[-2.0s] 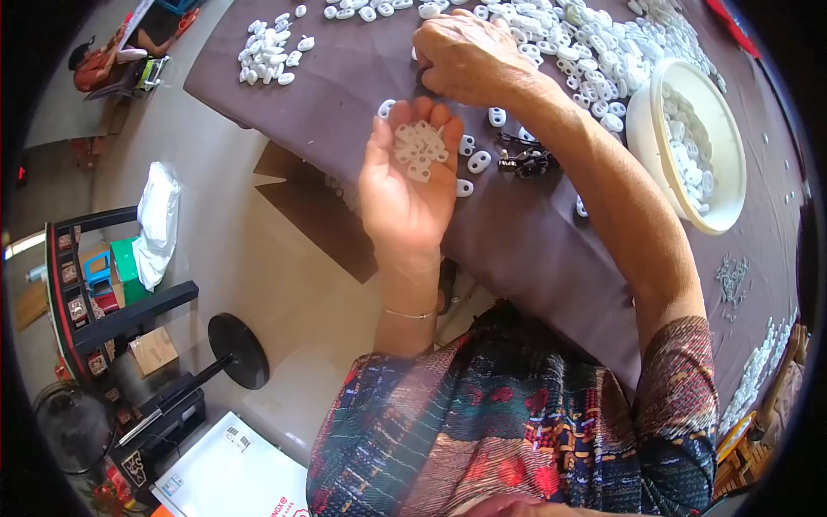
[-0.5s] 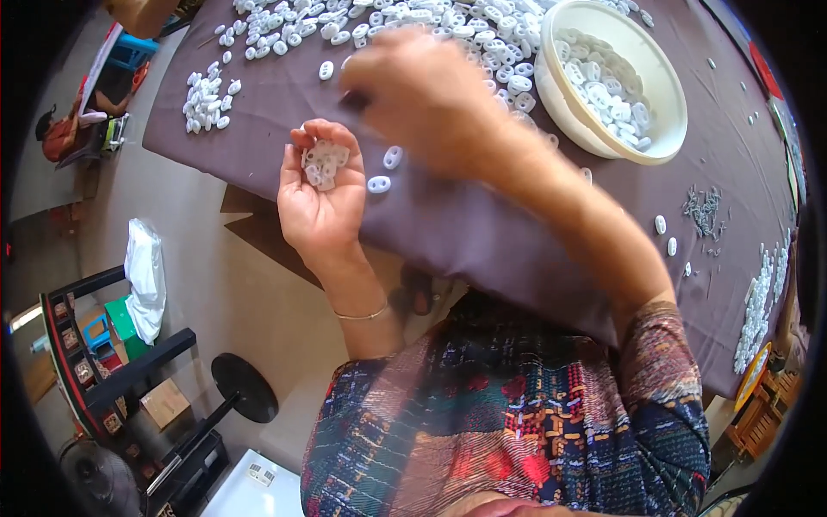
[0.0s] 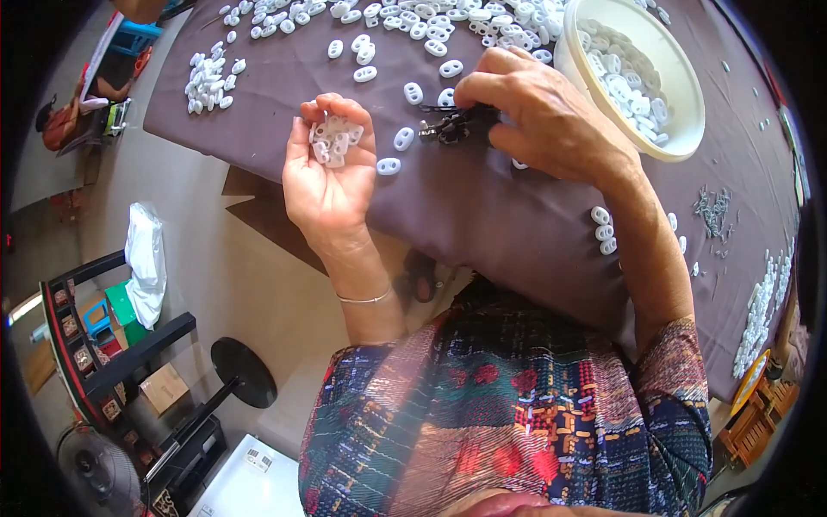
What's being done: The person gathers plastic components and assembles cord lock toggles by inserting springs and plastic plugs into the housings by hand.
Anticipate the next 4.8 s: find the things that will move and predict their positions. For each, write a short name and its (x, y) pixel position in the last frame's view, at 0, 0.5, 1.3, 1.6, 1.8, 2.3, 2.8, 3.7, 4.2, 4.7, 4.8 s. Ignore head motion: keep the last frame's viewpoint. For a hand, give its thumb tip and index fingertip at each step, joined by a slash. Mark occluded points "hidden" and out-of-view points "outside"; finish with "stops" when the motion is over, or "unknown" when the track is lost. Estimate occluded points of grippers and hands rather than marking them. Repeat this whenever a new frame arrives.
handful of white plastic plugs: (335, 140) (337, 144) (343, 148) (391, 147) (488, 196) (641, 254) (704, 287) (752, 310) hidden hidden hidden
small black bundle: (452, 127) (460, 158) stops
left hand: (299, 117)/(302, 114) (299, 120)/(305, 117) (301, 122)/(312, 114) (345, 114)/(359, 106) (423, 157)/(466, 158) (671, 284)/(670, 273) (658, 262)/(654, 251) (632, 226)/(635, 223) (634, 224)/(634, 225) (653, 263)/(665, 265) (650, 286)/(662, 282)
right hand: (509, 115)/(476, 91) (530, 138)/(498, 105) (458, 110)/(432, 88) (484, 118)/(445, 75) (501, 157)/(471, 155) (616, 189)/(609, 184) (715, 264)/(718, 271) (759, 304)/(762, 298) (781, 325)/(777, 308) (775, 308)/(770, 287) (761, 300)/(756, 280)

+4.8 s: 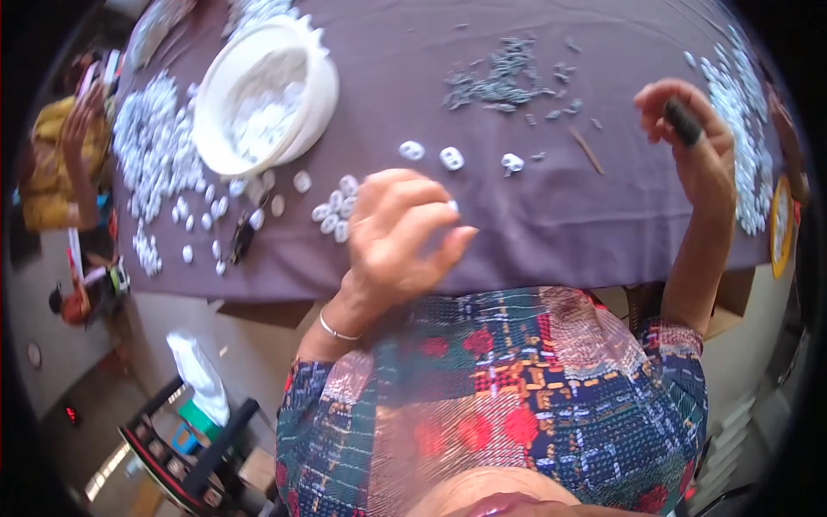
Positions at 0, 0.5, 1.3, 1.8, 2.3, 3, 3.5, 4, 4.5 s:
white two-hole plug: hidden (385, 194) (385, 194) (385, 194) hidden hidden (518, 184) (458, 178) (458, 178)
white two-hole plug: hidden (359, 197) (359, 197) (359, 197) (364, 193) hidden hidden (437, 180) (392, 151)
left hand: (454, 221)/(444, 215) (339, 253)/(316, 250) (375, 232)/(343, 195) (369, 219)/(346, 189) (365, 201)/(358, 187) (455, 194)/(456, 182) (484, 214)/(477, 196) (431, 189)/(420, 184) (395, 156)/(382, 152)
right hand: (688, 113)/(663, 93) (494, 258)/(462, 243) (496, 210)/(460, 192) (428, 189)/(393, 178) (412, 195)/(398, 186) (561, 175)/(540, 156) (532, 182)/(523, 175) (544, 180)/(529, 155) (531, 176)/(523, 157)

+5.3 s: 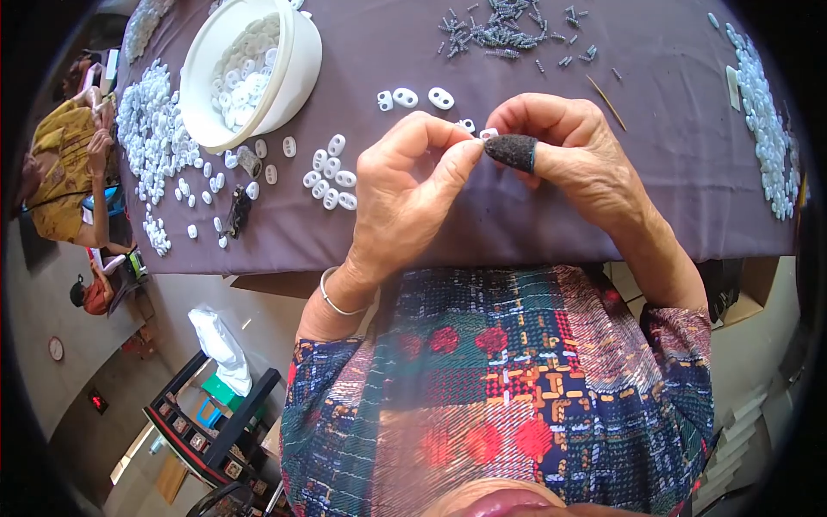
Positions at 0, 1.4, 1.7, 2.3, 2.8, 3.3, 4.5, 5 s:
white plug with spring: (488, 134) (487, 152) (515, 122) (517, 116) (528, 128) (490, 141) (474, 160) (471, 159)
white oval toggle housing: (441, 98) (441, 98) (441, 98) (452, 104) (433, 117) (453, 157) (462, 168) (460, 168)
left hand: (474, 150)/(465, 147) (471, 173)/(469, 161) (434, 129)/(413, 108) (456, 107)/(444, 96) (438, 120)/(435, 110) (436, 153)/(446, 138) (451, 165)/(455, 155) (450, 167)/(451, 155)
right hand: (500, 145)/(494, 138) (519, 170)/(492, 159) (521, 135)/(514, 137) (532, 125)/(526, 128) (547, 127)/(541, 130) (514, 148)/(505, 139) (503, 157)/(490, 151) (509, 168)/(492, 159)

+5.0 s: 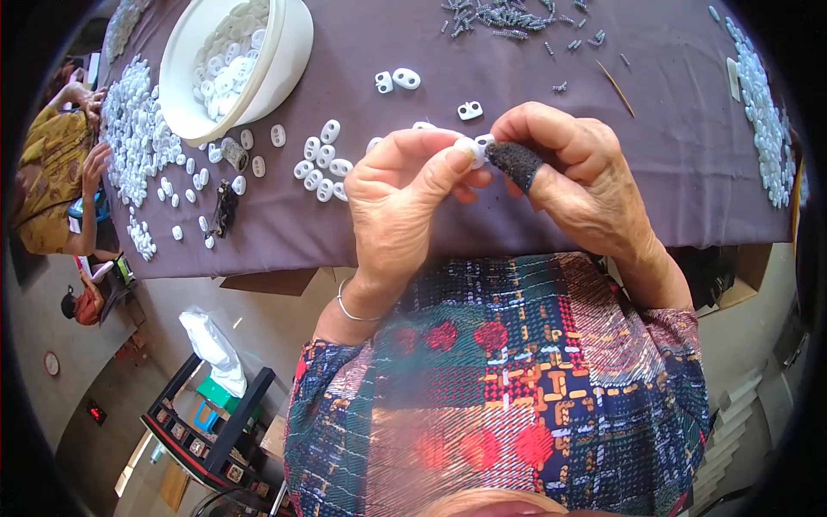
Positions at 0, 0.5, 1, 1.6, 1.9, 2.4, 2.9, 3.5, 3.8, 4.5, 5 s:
white plug with spring: (485, 142) (486, 149) (484, 151) (472, 134) (484, 147) (490, 173) (487, 176) (479, 179) (479, 181) (480, 166) (485, 160)
white oval toggle housing: (470, 153) (473, 160) (474, 163) (466, 145) (478, 156) (488, 179) (486, 181) (479, 184) (479, 186) (480, 171) (484, 166)
left hand: (458, 152)/(458, 139) (462, 158)/(460, 148) (466, 162)/(461, 150) (450, 144)/(448, 134) (453, 152)/(456, 145) (472, 178)/(469, 173) (476, 180)/(477, 178) (468, 182)/(475, 181) (470, 183)/(477, 182) (467, 170)/(472, 167) (465, 164)/(474, 164)
right hand: (520, 152)/(502, 143) (515, 154)/(502, 153) (513, 155)/(499, 159) (502, 145)/(493, 134) (499, 179)/(495, 129) (503, 199)/(513, 174) (499, 196)/(515, 184) (496, 199)/(507, 194) (494, 203)/(496, 184) (492, 190)/(495, 173) (491, 181)/(496, 157)

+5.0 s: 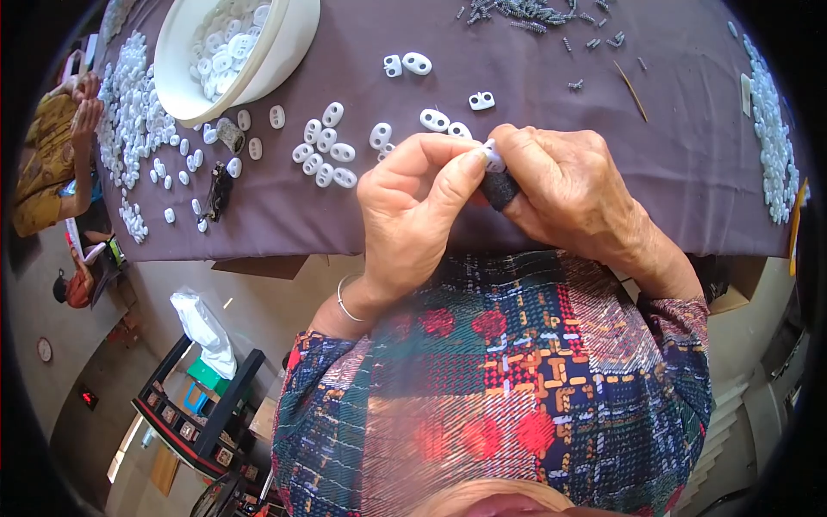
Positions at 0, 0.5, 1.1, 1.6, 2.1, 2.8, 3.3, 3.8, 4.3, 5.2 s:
white plug with spring: (494, 151) (491, 155) (497, 154) (517, 131) (517, 137) (517, 123) (524, 122) (518, 132) (514, 136) (510, 137)
white oval toggle housing: (492, 158) (490, 160) (494, 171) (477, 181) hidden hidden (465, 146) (475, 154) (481, 153) (487, 158)
left hand: (473, 154)/(482, 155) (476, 157)/(483, 157) (480, 159)/(483, 162) (479, 145)/(491, 146) (500, 145)/(502, 147) (474, 130)/(494, 131) (453, 142)/(460, 123) (462, 150)/(467, 129) (469, 149)/(469, 125) (476, 155)/(471, 137)
right hand: (497, 173)/(505, 149) (504, 178)/(499, 151) (512, 160)/(506, 154) (535, 126)/(526, 132) (534, 137)/(524, 137) (538, 132)/(526, 129) (547, 126)/(534, 123) (553, 152)/(529, 137) (533, 144)/(526, 139) (547, 157)/(527, 144)

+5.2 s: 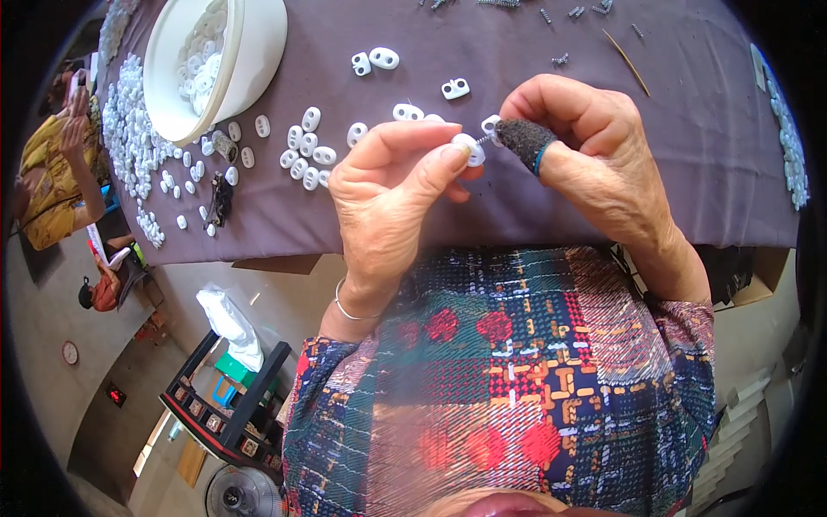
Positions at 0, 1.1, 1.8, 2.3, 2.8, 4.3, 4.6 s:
white plug with spring: (492, 125) (486, 133) (482, 123) (485, 141) (486, 147) (488, 160) (485, 163)
white oval toggle housing: (468, 150) (480, 147) (478, 136) (480, 146) (483, 153) (485, 165) (484, 168)
left hand: (454, 148)/(450, 129) (468, 146)/(461, 129) (469, 137)/(462, 120) (459, 143)/(456, 134) (461, 151)/(462, 140) (474, 166)/(476, 161) (472, 167)/(476, 164)
right hand: (535, 144)/(513, 131) (531, 146)/(510, 135) (513, 133)/(496, 134) (496, 169)/(496, 129) (507, 174)/(510, 151) (501, 188)/(496, 151) (500, 190)/(494, 153)

